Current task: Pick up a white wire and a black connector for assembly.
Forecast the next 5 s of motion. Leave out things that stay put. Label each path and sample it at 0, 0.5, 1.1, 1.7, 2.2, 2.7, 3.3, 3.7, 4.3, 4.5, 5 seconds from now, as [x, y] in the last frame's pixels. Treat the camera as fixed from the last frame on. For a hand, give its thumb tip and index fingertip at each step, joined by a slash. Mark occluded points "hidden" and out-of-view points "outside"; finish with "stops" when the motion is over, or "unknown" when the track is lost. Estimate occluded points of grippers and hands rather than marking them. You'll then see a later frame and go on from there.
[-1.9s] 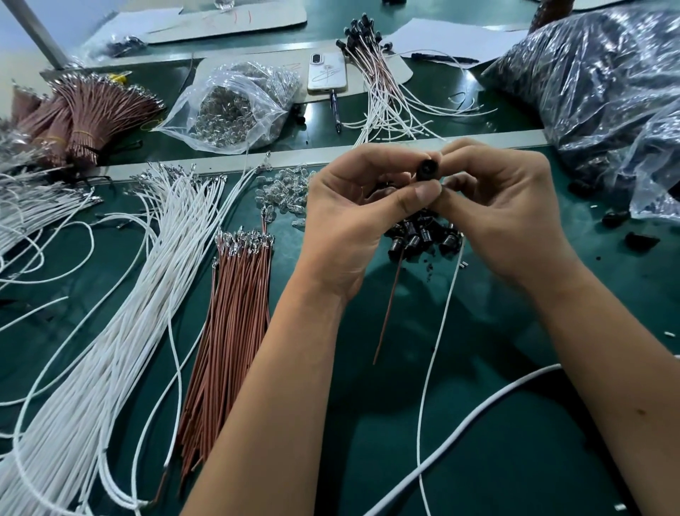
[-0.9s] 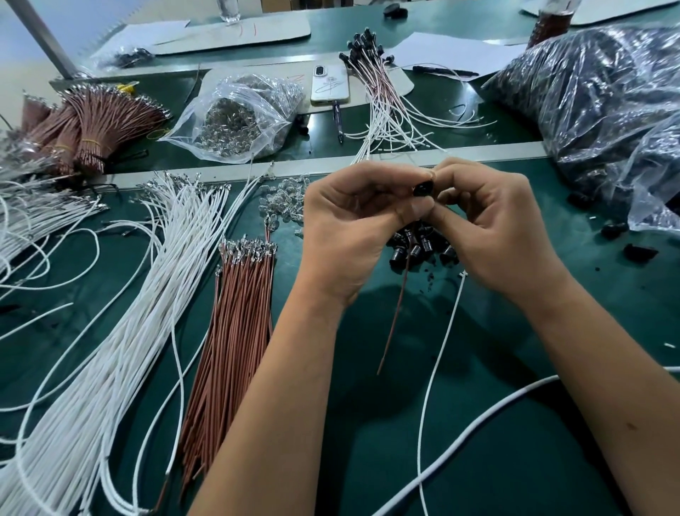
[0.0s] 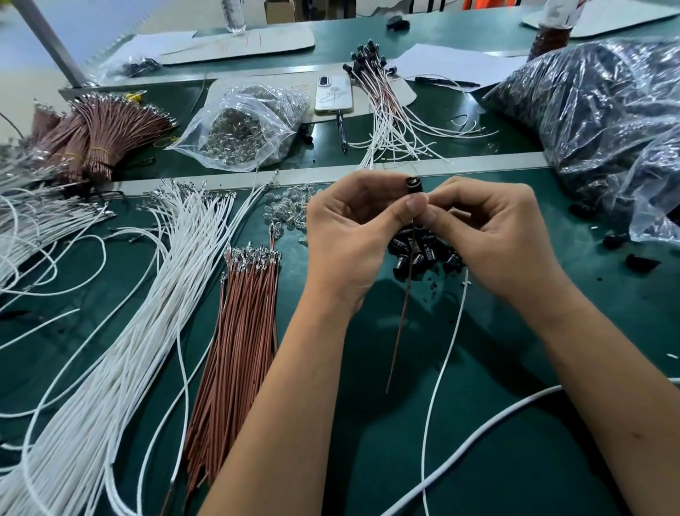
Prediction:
black connector socket: [414, 186] [416, 186] [416, 198] [418, 202] [411, 201] [410, 200] [418, 207] [411, 206] [410, 201] stops
brown wire: [405, 303] [408, 298] [412, 301] [433, 305] [426, 309] [419, 303] stops
white wire: [439, 381] [439, 381] [439, 381] [439, 381] [439, 378] [447, 359] [448, 355] [448, 356] [447, 351] stops
left hand: [419, 210]/[407, 191] [424, 207]/[414, 185] [406, 194]/[405, 185] [411, 196]/[405, 189] [401, 196]/[400, 194] [405, 196]/[400, 192] [416, 205]/[409, 193] [409, 199]/[403, 190] [404, 198]/[399, 186] [407, 199]/[401, 188] [410, 203]/[401, 189]
right hand: [415, 212]/[415, 212] [414, 209]/[414, 212] [415, 212]/[413, 215] [417, 210]/[433, 180] [415, 215]/[429, 191] [413, 215]/[412, 209] [416, 218]/[409, 199] [415, 218]/[407, 209] [410, 224]/[413, 218] [410, 219]/[411, 211] [413, 217]/[414, 211]

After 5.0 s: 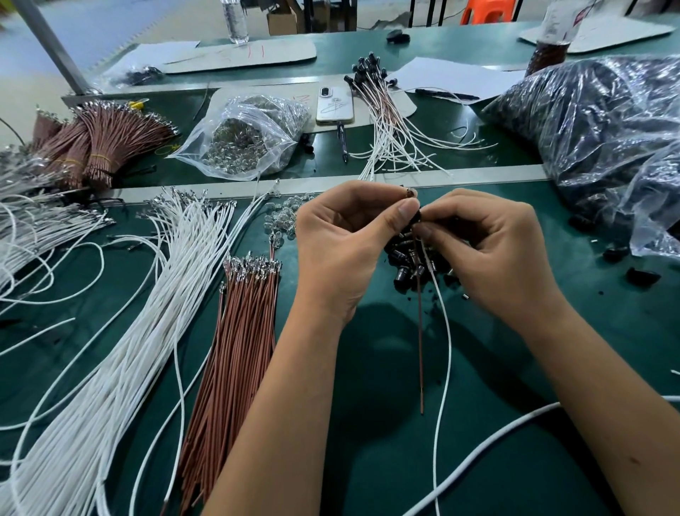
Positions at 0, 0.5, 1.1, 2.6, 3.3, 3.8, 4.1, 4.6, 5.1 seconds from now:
black connector socket: [414, 214] [418, 218] [427, 209] [429, 205] [425, 212] [425, 208] [427, 210] [434, 214] [430, 216]
white wire: [448, 367] [447, 367] [439, 368] [435, 368] [434, 366] [434, 369] stops
left hand: [411, 216]/[403, 202] [415, 217]/[407, 202] [427, 225]/[419, 199] [423, 220]/[419, 202] [433, 236]/[417, 206] [429, 231]/[420, 207] [432, 232]/[424, 203] [436, 240]/[430, 201] [436, 241]/[427, 213]
right hand: [414, 229]/[415, 223] [412, 232]/[421, 226] [417, 231]/[423, 225] [417, 237]/[412, 231] [417, 233]/[418, 234] [413, 237]/[412, 238] [416, 238]/[419, 235] [417, 238]/[428, 241] [418, 233]/[425, 235]

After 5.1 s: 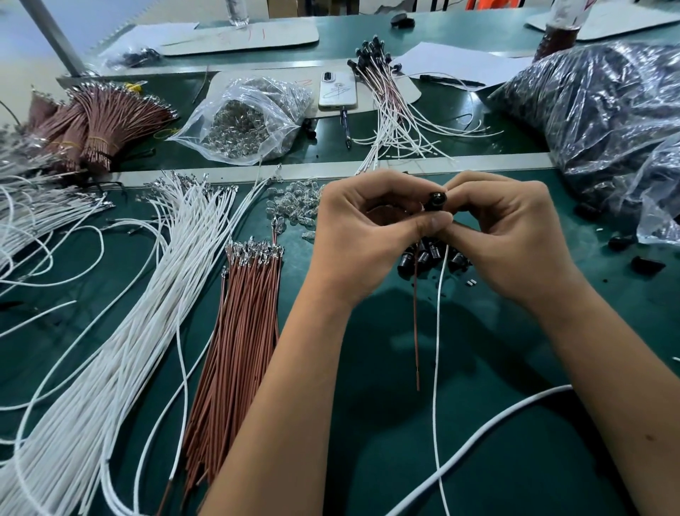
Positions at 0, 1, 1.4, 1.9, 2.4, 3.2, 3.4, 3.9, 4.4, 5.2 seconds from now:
black connector socket: [437, 200] [445, 206] [433, 189] [414, 186] [411, 187] [288, 161] [258, 154] [325, 158] [413, 213] [415, 222]
brown wire: [414, 298] [408, 298] [412, 294] [419, 307] [404, 307] [332, 262] [317, 262] [333, 250] hidden hidden
white wire: [437, 356] [437, 359] [437, 354] [437, 356] [437, 358] [383, 320] [354, 314] [344, 335] [361, 353] [327, 436]
small clear bulb: hidden hidden hidden hidden hidden hidden hidden [348, 181] [433, 197] [423, 215]
left hand: [442, 225]/[434, 197] [454, 232]/[448, 190] [440, 216]/[432, 189] [425, 205]/[413, 198] [419, 204]/[413, 201] [307, 165]/[309, 172] [278, 160]/[285, 168] [337, 175]/[335, 176] [418, 233]/[408, 212] [414, 237]/[409, 217]
right hand: [424, 218]/[431, 220] [425, 226]/[434, 232] [419, 224]/[426, 227] [414, 239]/[422, 244] [415, 230]/[411, 246] [378, 204]/[379, 208] [320, 223]/[330, 219] [349, 179]/[354, 183] [440, 199]/[439, 186] [432, 222]/[428, 216]

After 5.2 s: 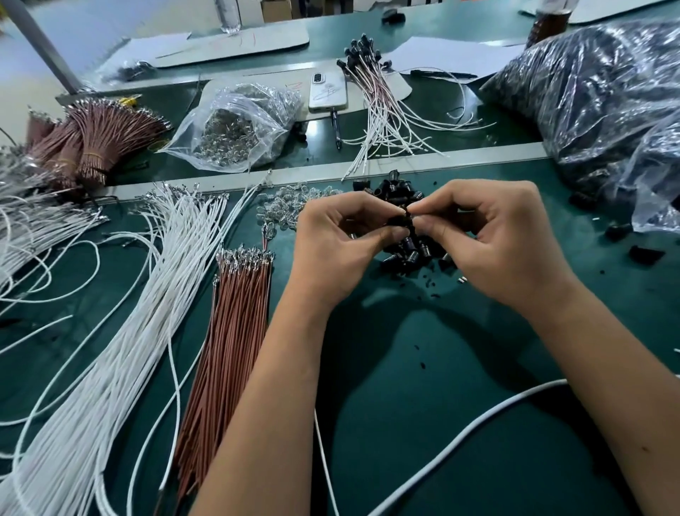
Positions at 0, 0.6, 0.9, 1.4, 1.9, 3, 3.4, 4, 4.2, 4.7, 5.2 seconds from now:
black connector socket: [402, 221] [403, 224] [407, 225] [405, 224] [404, 220] [409, 223] [414, 223] [418, 219] [421, 225] [422, 226] [418, 199]
white wire: [320, 442] [326, 447] [322, 445] [329, 454] [325, 446] [320, 469] [316, 477] [315, 490] [314, 492] [317, 495] [339, 438]
small clear bulb: [409, 214] [409, 218] [412, 219] [411, 217] [413, 212] [414, 215] [419, 216] [424, 211] [425, 217] hidden hidden
left hand: [402, 237]/[396, 216] [403, 236]/[394, 223] [407, 240]/[401, 223] [405, 232]/[395, 223] [406, 235]/[396, 220] [414, 241]/[409, 225] [415, 241]/[411, 227] [411, 233]/[406, 224] [414, 237]/[406, 228] [416, 238]/[409, 231] [424, 216]/[411, 212]
right hand: [418, 221]/[414, 214] [416, 228]/[413, 226] [422, 226]/[416, 223] [417, 225]/[414, 221] [423, 220]/[418, 214] [418, 227]/[417, 223] [423, 222]/[422, 219] [426, 206]/[427, 220] [424, 210]/[428, 226] [425, 213]/[428, 231] [432, 189]/[414, 211]

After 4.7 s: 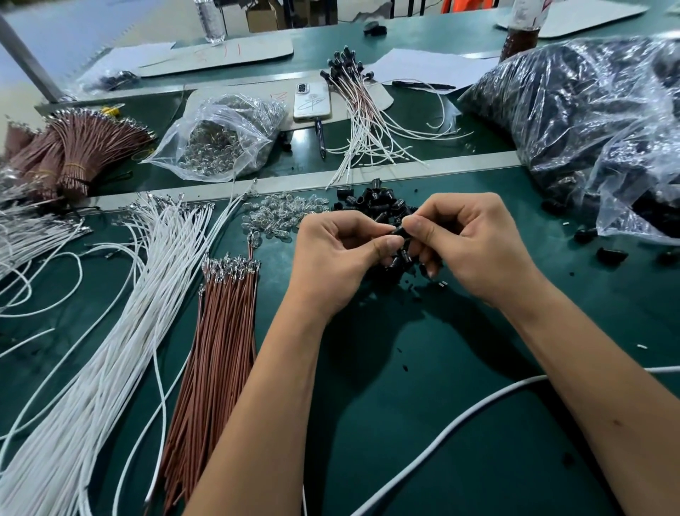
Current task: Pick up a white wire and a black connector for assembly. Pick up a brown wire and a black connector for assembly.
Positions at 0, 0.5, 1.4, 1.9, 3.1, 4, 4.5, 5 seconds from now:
black connector socket: [402, 233] [397, 208] hidden hidden hidden hidden hidden hidden
brown wire: hidden [366, 288] [401, 290] [403, 89] hidden hidden hidden hidden
white wire: [304, 499] [325, 441] [357, 353] [411, 89] hidden hidden hidden hidden
white wire: hidden hidden hidden hidden [240, 177] [200, 219] [205, 231] [205, 231]
left hand: [397, 245]/[390, 238] [403, 224]/[390, 220] [419, 208]/[418, 229] [414, 108]/[434, 131] [256, 192]/[248, 193] [293, 176]/[298, 177] [312, 204]/[306, 230] [191, 212]/[206, 204]
right hand: [405, 220]/[408, 238] [410, 197]/[394, 218] [413, 158]/[418, 151] [391, 61]/[380, 83] [285, 193]/[285, 193] [329, 245]/[338, 223] [324, 239]/[328, 237] [234, 294]/[269, 308]

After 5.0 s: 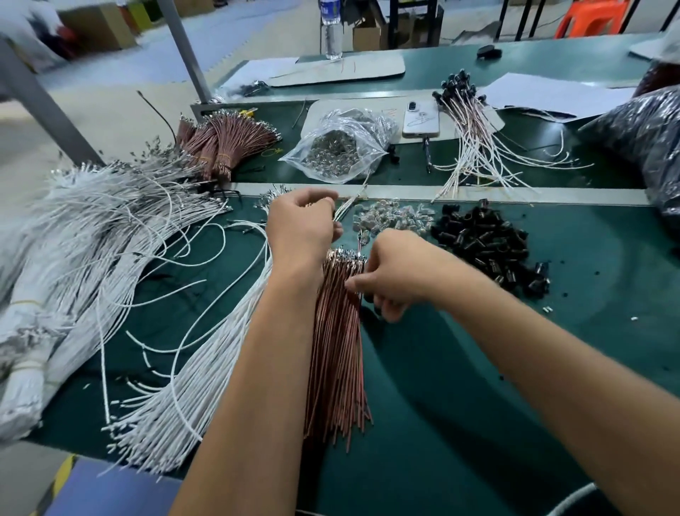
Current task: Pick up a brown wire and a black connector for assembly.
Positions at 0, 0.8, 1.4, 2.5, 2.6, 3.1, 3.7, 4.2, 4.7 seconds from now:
black connector socket: hidden hidden hidden [471, 244] [471, 243] [479, 245] [486, 245] [508, 249] [519, 254]
brown wire: [356, 309] [524, 178] [586, 194] [620, 196] [620, 196] [617, 201] [597, 208] [565, 213] [538, 204]
left hand: [326, 206]/[341, 200] [456, 229]/[476, 229] [480, 233]/[482, 227] [464, 251]/[476, 240] [465, 250]/[477, 239] [471, 251]/[484, 241] [476, 251]/[484, 242] [511, 262]/[501, 250] [519, 267]/[492, 241]
right hand: [347, 280]/[374, 298] [530, 166]/[532, 171] [528, 217]/[529, 218] [547, 207]/[555, 203] [546, 208]/[554, 204] [533, 218]/[544, 212] [514, 232]/[530, 225] [514, 226]/[515, 232] [534, 208]/[511, 224]

